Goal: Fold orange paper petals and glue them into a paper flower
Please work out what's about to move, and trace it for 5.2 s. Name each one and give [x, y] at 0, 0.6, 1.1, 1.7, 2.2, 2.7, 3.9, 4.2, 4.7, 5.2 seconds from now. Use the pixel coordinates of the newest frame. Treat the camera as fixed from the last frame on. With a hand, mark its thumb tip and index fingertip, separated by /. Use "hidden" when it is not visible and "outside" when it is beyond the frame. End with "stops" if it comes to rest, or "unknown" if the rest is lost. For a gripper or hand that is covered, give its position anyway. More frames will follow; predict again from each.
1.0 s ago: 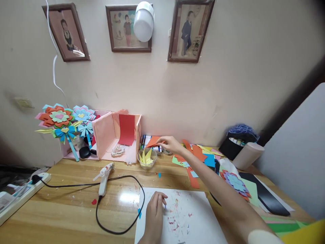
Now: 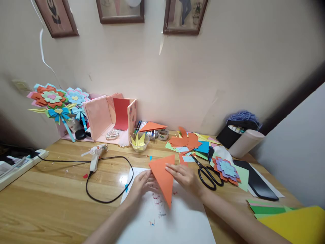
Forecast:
orange paper sheet: [164, 175] [156, 191] [159, 181] [156, 177] [158, 179] [156, 176] [157, 182] [157, 186] [161, 185] [158, 195]
left hand: [150, 172]/[157, 172] [160, 183]/[156, 180] [147, 178]/[143, 167] [160, 201]/[160, 182] [156, 197]/[162, 194] [146, 177]/[143, 182] [153, 185]/[149, 174] [154, 186]/[149, 186] [160, 186]/[161, 183] [152, 176]/[155, 176]
right hand: [175, 173]/[165, 167] [158, 202]/[160, 173] [172, 177]/[170, 164] [171, 191]/[166, 184] [170, 184]/[166, 184] [167, 171]/[171, 175] [166, 173]/[169, 177] [166, 173]/[168, 176] [161, 176]/[160, 178] [158, 180]/[156, 187]

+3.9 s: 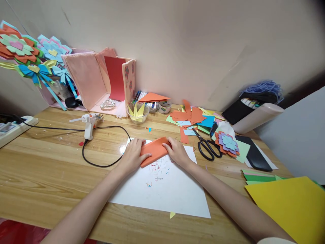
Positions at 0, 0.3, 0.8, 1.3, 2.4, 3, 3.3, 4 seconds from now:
orange paper sheet: [154, 151] [154, 155] [159, 154] [155, 162] [155, 166] [155, 169] [155, 169] [152, 170]
left hand: [150, 154]/[147, 144] [151, 154]/[146, 155] [158, 155]/[158, 152] [149, 146]/[153, 146] [151, 146]/[153, 156] [155, 150]/[155, 158] stops
right hand: [165, 143]/[167, 147] [164, 144]/[166, 147] [159, 146]/[157, 148] [156, 150]/[154, 155] [158, 148]/[161, 157] [159, 147]/[160, 155] [160, 146]/[164, 156] [159, 147]/[163, 156]

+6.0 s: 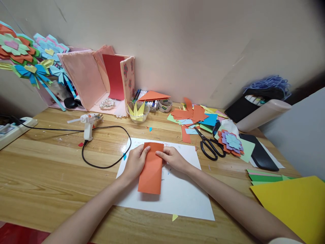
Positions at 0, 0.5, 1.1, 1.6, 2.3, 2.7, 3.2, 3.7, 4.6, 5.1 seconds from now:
orange paper sheet: [151, 169] [154, 176] [146, 159] [153, 153] [153, 173] [153, 169] [152, 167] [150, 175] [159, 149] [149, 151]
left hand: [150, 147]/[150, 155] [154, 152]/[152, 153] [142, 138]/[139, 143] [142, 145]/[138, 146] [155, 156]/[150, 166] [154, 155]/[148, 164] [152, 153]/[151, 161] [151, 156]/[151, 163] [133, 142]/[135, 147] [145, 143]/[141, 152]
right hand: [156, 153]/[157, 160] [154, 160]/[159, 166] [153, 159]/[156, 163] [166, 142]/[165, 146] [159, 153]/[159, 154] [163, 146]/[161, 148] [160, 149]/[159, 148] [158, 154]/[156, 155] [170, 137]/[170, 139] [162, 147]/[157, 147]

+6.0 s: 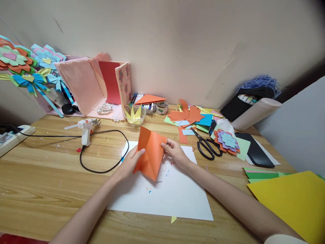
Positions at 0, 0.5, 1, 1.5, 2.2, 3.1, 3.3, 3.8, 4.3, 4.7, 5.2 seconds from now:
orange paper sheet: [150, 154] [151, 158] [155, 155] [153, 153] [150, 155] [152, 155] [151, 154] [149, 165] [149, 154] stops
left hand: [145, 149]/[149, 148] [142, 156]/[140, 134] [149, 171]/[159, 157] [146, 155]/[150, 152] [142, 154]/[141, 147] [144, 153]/[142, 153] [144, 151]/[141, 152] [151, 155]/[150, 162] [147, 149]/[148, 153] [148, 150]/[150, 151] [149, 149]/[151, 151]
right hand: [162, 144]/[163, 148] [164, 143]/[162, 134] [166, 139]/[161, 142] [163, 151]/[162, 151] [160, 149]/[161, 149] [162, 149]/[165, 150] [161, 146]/[166, 148] [161, 148]/[163, 149] [157, 150]/[158, 143] [156, 151]/[154, 146] [155, 152]/[154, 146]

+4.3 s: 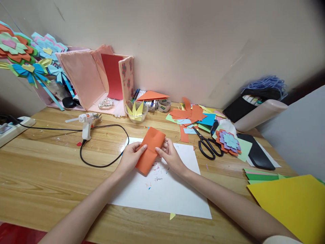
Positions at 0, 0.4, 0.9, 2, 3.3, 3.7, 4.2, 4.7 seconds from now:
orange paper sheet: [150, 151] [150, 152] [150, 152] [151, 152] [148, 162] stops
left hand: [149, 146]/[149, 149] [149, 146]/[151, 148] [150, 146]/[152, 148] [146, 146]/[144, 155] [150, 147]/[151, 153] [149, 148]/[150, 154] [148, 148]/[149, 155] [149, 147]/[148, 155]
right hand: [158, 147]/[159, 140] [157, 148]/[156, 143] [156, 149]/[155, 143] [154, 151]/[154, 153] [159, 145]/[161, 155] [161, 143]/[162, 154] stops

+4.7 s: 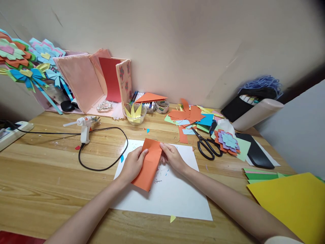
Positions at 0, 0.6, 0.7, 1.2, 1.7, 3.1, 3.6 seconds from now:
right hand: [161, 143]/[161, 155] [160, 144]/[160, 155] [160, 144]/[160, 155] [155, 153]/[154, 157] [160, 145]/[161, 158] [162, 142]/[162, 156] [153, 155]/[157, 164]

